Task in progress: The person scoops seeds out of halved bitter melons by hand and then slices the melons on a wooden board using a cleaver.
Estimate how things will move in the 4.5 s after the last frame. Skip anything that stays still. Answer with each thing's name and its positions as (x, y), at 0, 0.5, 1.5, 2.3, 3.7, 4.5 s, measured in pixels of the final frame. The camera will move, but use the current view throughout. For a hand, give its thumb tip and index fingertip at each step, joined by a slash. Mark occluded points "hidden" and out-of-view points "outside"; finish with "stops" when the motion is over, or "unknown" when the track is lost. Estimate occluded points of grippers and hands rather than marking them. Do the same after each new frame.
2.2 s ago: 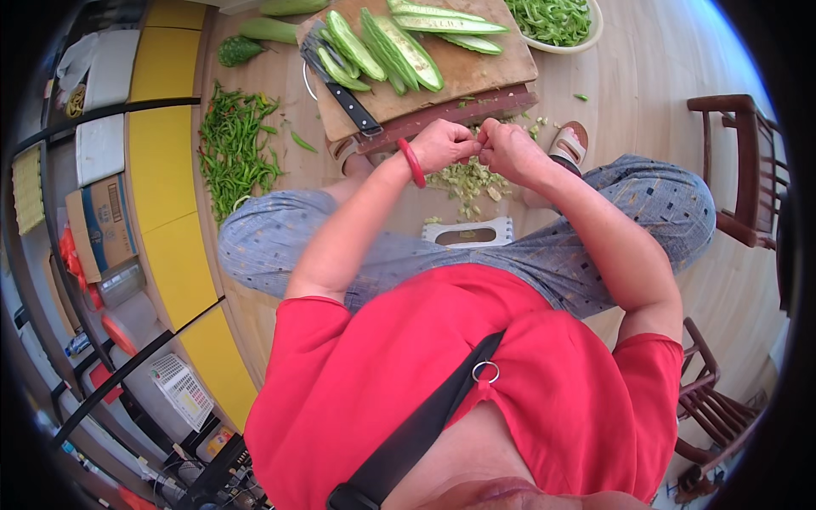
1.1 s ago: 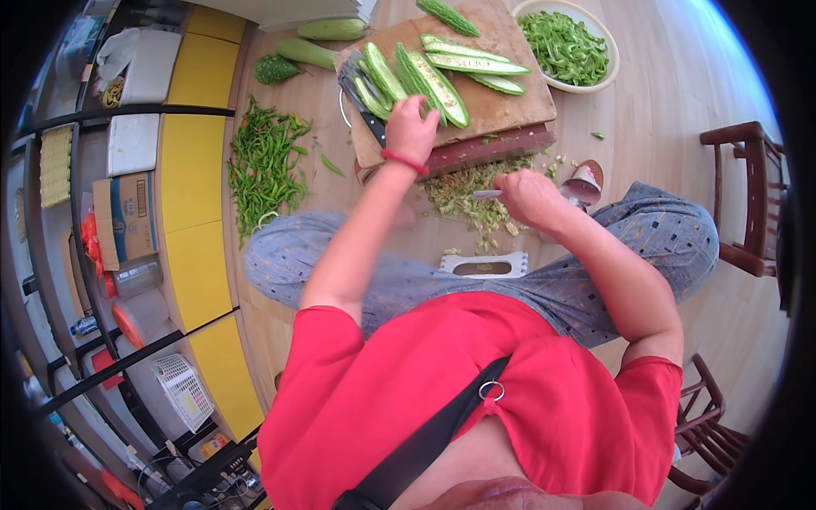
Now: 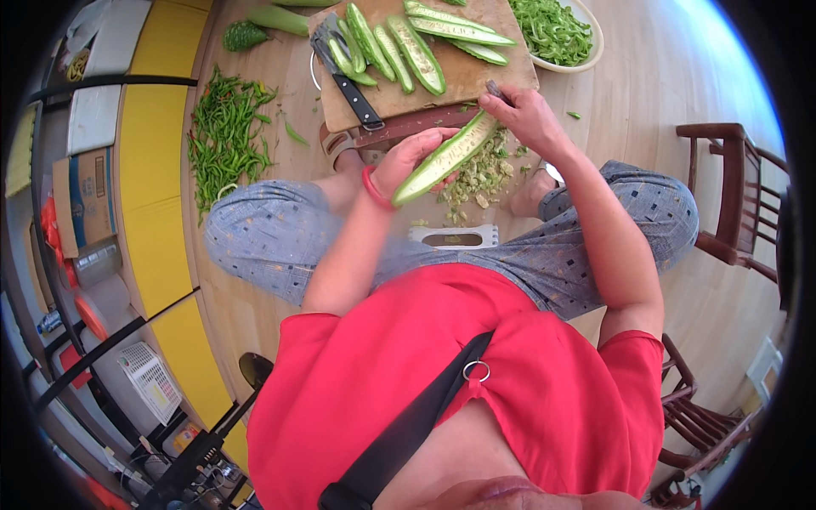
metal spoon: (525, 130) (503, 207) (530, 125) (543, 165) (533, 175) hidden
wide bitter melon half: (445, 157) (421, 114) (452, 149) (448, 160) (451, 160) (451, 173)
left hand: (432, 132)/(462, 134) (392, 98)/(435, 92) (442, 119)/(472, 113) (443, 123)/(469, 139) (449, 136)/(468, 140) (461, 142)/(479, 153)
right hand: (487, 99)/(492, 101) (455, 150)/(464, 162) (496, 109)/(500, 108) (472, 157)/(481, 153) (465, 170)/(477, 162) (458, 191)/(474, 175)

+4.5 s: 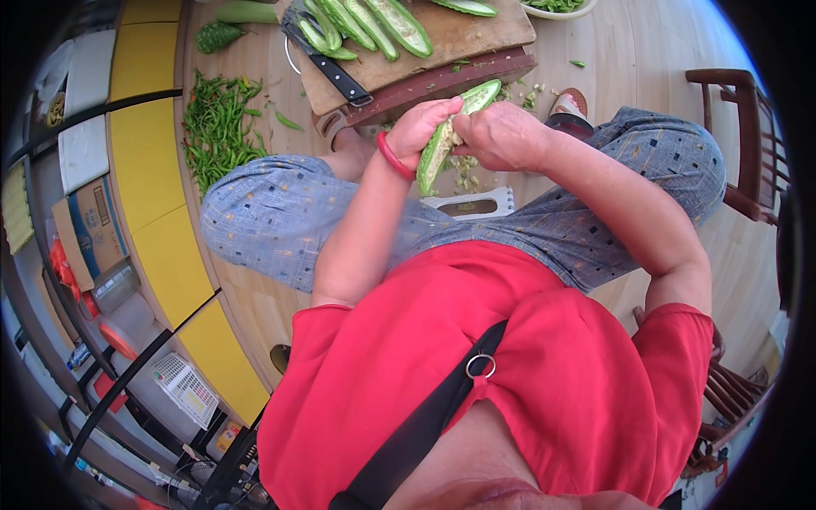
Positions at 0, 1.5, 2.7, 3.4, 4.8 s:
metal spoon: hidden (507, 88) (507, 103) (529, 105) (497, 127)
wide bitter melon half: (449, 134) (451, 65) (456, 71) (447, 50) (308, 22)
left hand: (455, 100)/(476, 108) (422, 75)/(446, 76) (426, 74)/(456, 68) (419, 66)/(438, 60) (386, 53)/(394, 47)
right hand: (460, 152)/(474, 133) (470, 77)/(482, 80) (459, 105)/(475, 93) (471, 96)/(468, 88) (460, 127)/(467, 127)

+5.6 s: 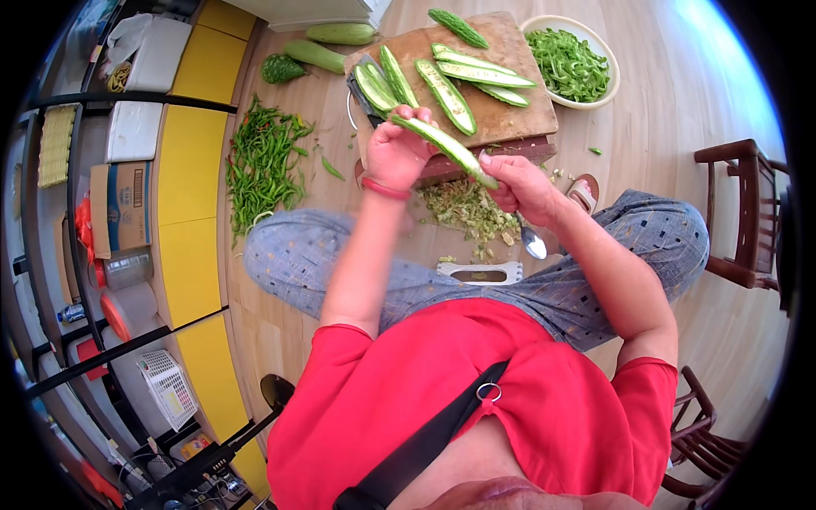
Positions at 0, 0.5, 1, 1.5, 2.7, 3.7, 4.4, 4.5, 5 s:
metal spoon: (520, 223) (510, 183) (544, 163) (534, 196) (539, 174) (521, 216) (532, 189) (532, 197) (518, 215)
narrow bitter melon half: (444, 144) (461, 157) (482, 176) (476, 178) (488, 163) (490, 165) (485, 162) stops
left hand: (393, 125)/(406, 113) (439, 136)/(461, 123) (479, 152)/(497, 152) (468, 151)/(483, 158) (479, 157)/(496, 147) (480, 161)/(503, 169) (476, 153)/(495, 151) stops
right hand: (481, 162)/(487, 178) (489, 178)/(495, 178) (498, 165)/(516, 152) (487, 190)/(499, 182) (511, 159)/(519, 161) (492, 202)/(494, 199) (497, 178)/(506, 176) (496, 182)/(504, 178) (490, 201)/(494, 198)

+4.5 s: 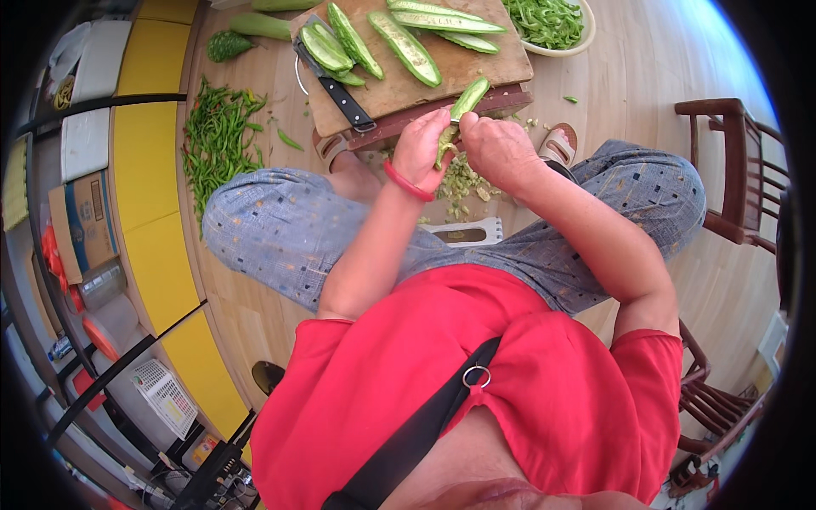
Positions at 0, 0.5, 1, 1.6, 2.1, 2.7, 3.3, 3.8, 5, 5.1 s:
metal spoon: (510, 149) (496, 170) (497, 164) (494, 156) (486, 171) (500, 158) (515, 150) (502, 166) (502, 134) (502, 134)
narrow bitter melon half: (458, 119) (454, 113) (447, 111) (446, 104) (404, 87) (326, 33) (341, 44) stops
large bitter melon half: (405, 48) (405, 48) (405, 48) (405, 48) (405, 48) (405, 48) (405, 43) (449, 119) (420, 178) (422, 177)
left hand: (444, 110)/(464, 107) (441, 105)/(466, 105) (430, 100)/(461, 101) (427, 97)/(463, 105) (390, 83)/(415, 77) (327, 35)/(328, 38) (428, 71)/(412, 71) (445, 142)/(447, 135) (419, 119)/(448, 121) (420, 118)/(446, 118)
right hand: (469, 135)/(477, 131) (464, 156)/(467, 153) (462, 167)/(461, 159) (439, 162)/(461, 152) (439, 187)/(456, 179) (470, 153)/(473, 153) (478, 137)/(483, 138) (450, 122)/(460, 132) (462, 151)/(469, 125) (461, 152)/(470, 128)

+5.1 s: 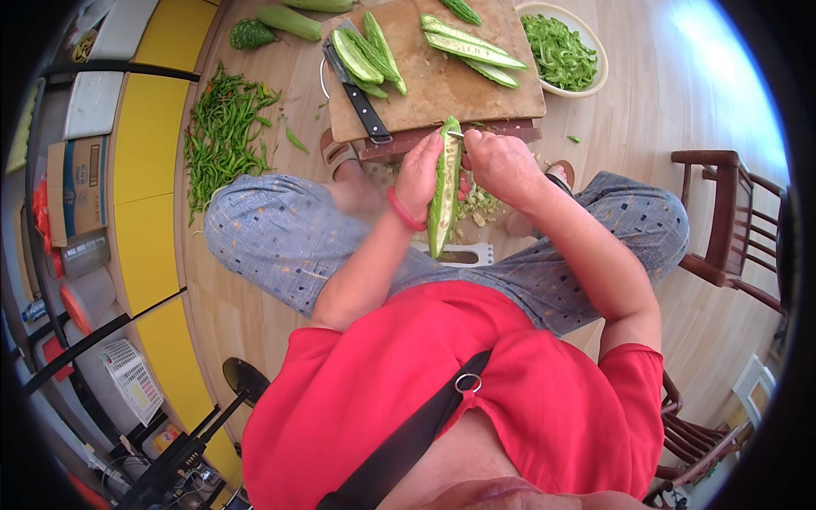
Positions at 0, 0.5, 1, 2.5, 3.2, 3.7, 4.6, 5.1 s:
metal spoon: (507, 162) (494, 196) (514, 168) (530, 153) (520, 158) (520, 151) (529, 149) (504, 171)
large bitter melon half: (445, 187) (428, 162) (445, 182) (471, 145) (467, 135) (459, 120) (467, 120) (469, 116)
left hand: (437, 136)/(460, 140) (412, 117)/(439, 129) (445, 128)/(463, 143) (449, 146)/(472, 144) (447, 128)/(464, 136) (441, 118)/(462, 124) (450, 123)/(463, 126) (444, 119)/(457, 125)
right hand: (468, 173)/(479, 153) (467, 187)/(468, 184) (464, 170)/(475, 160) (505, 105)/(511, 113) (462, 161)/(482, 151) (480, 138)/(492, 135) (490, 127)/(497, 129) (464, 163)/(468, 163)

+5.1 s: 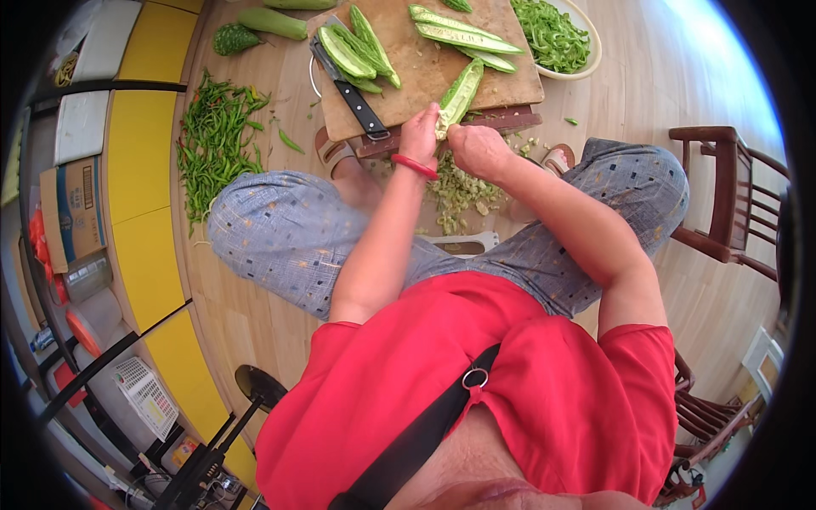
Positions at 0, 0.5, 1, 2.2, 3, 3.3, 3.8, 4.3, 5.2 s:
metal spoon: (497, 149) (497, 154) (506, 140) (487, 166) (496, 161) (497, 144) (503, 144) (511, 102) (500, 148)
large bitter melon half: (459, 99) (439, 94) (448, 101) (385, 61) (381, 32) stops
tapered bitter melon half: (468, 38) (468, 38) (468, 38) (468, 38) (466, 41) (467, 44) (459, 115) (445, 110) (449, 112)
left hand: (434, 104)/(448, 109) (414, 95)/(442, 101) (422, 101)/(450, 104) (370, 71)/(375, 76) (446, 49)/(446, 36) (456, 57)/(445, 47) (441, 114)/(468, 107) (432, 109)/(452, 108) (436, 112)/(453, 113)
right hand: (458, 145)/(462, 145) (468, 159)/(466, 155) (456, 149)/(456, 145) (456, 166)/(464, 165) (468, 162)/(469, 159) (474, 136)/(477, 136) (472, 95)/(466, 104) (476, 88)/(480, 89) (455, 143)/(464, 139)

